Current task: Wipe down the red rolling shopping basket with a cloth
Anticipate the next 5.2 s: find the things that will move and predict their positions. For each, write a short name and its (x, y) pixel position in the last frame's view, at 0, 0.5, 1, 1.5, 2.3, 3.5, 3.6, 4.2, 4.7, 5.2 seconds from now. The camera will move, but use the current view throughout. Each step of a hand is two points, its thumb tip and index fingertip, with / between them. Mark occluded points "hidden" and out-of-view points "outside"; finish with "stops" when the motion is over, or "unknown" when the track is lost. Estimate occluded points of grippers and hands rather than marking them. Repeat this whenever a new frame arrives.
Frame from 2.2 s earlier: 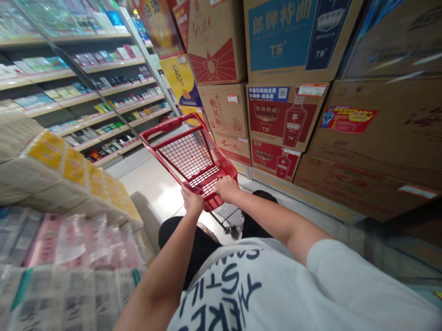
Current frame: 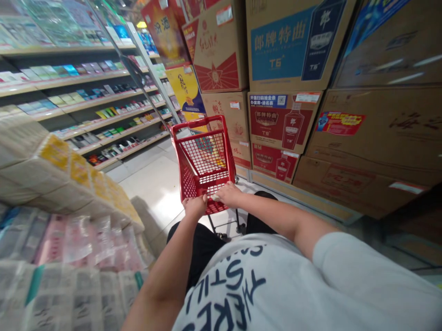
red rolling shopping basket: (204, 167) (205, 166) (206, 164) (207, 165) (206, 173) (203, 173) (202, 173) (198, 167) (204, 167) (209, 175)
white cloth: (215, 197) (218, 196) (222, 192) (224, 191) (219, 199) (218, 192) (216, 191) (194, 189) (193, 189) (222, 172)
left hand: (205, 197)/(205, 203) (203, 199)/(203, 204) (215, 195)/(216, 196) (211, 195)/(210, 203) (211, 198)/(210, 206) (204, 201)/(205, 207) (200, 201)/(202, 207) (184, 192)/(187, 194) (183, 193)/(178, 189) (178, 199)/(180, 198)
right hand: (217, 200)/(218, 198) (224, 201)/(219, 196) (224, 193)/(225, 193) (225, 191)/(223, 192) (225, 195)/(220, 199) (223, 189)/(217, 193) (222, 187)/(216, 190) (200, 185)/(196, 187) (202, 184)/(194, 185) (225, 172)/(221, 171)

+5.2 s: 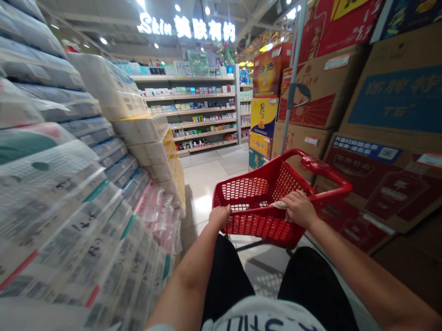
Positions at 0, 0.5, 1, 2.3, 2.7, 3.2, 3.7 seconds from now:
white cloth: (281, 206) (282, 206) (280, 208) (289, 204) (290, 218) (286, 220) (285, 226)
left hand: (229, 211)/(230, 210) (258, 208)/(253, 214) (257, 208)/(256, 215) (254, 211)/(253, 217) (255, 211)/(254, 215) (255, 210)/(254, 216) (253, 214)/(254, 219)
right hand: (286, 208)/(280, 204) (287, 210)/(278, 207) (285, 210)/(278, 208) (299, 219)/(287, 210) (294, 228)/(286, 222) (292, 227)/(283, 221) (289, 231)/(283, 224)

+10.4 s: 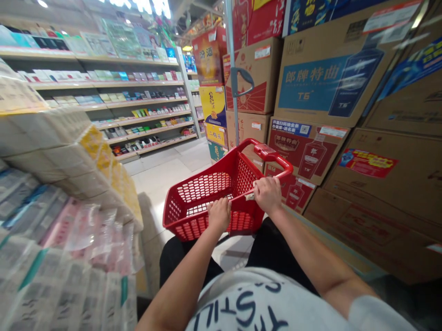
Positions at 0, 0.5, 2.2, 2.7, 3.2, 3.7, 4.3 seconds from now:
white cloth: (251, 195) (241, 200) (251, 204) (252, 203) (247, 206) (239, 209) (243, 206)
left hand: (230, 201)/(228, 205) (233, 201)/(233, 199) (254, 198)/(246, 197) (251, 199)/(245, 197) (243, 202)/(244, 196) (234, 205)/(231, 205) (246, 200)/(243, 194)
right hand: (251, 189)/(250, 188) (249, 192)/(246, 186) (279, 176)/(282, 169) stops

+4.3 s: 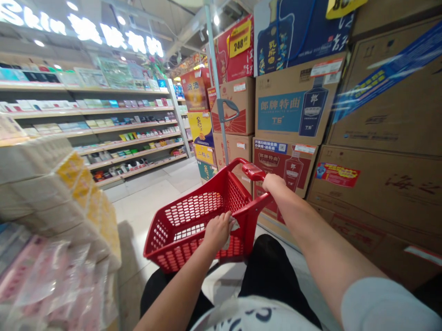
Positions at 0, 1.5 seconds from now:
white cloth: (231, 227) (193, 237)
left hand: (234, 221)/(231, 214) (185, 213)/(187, 209)

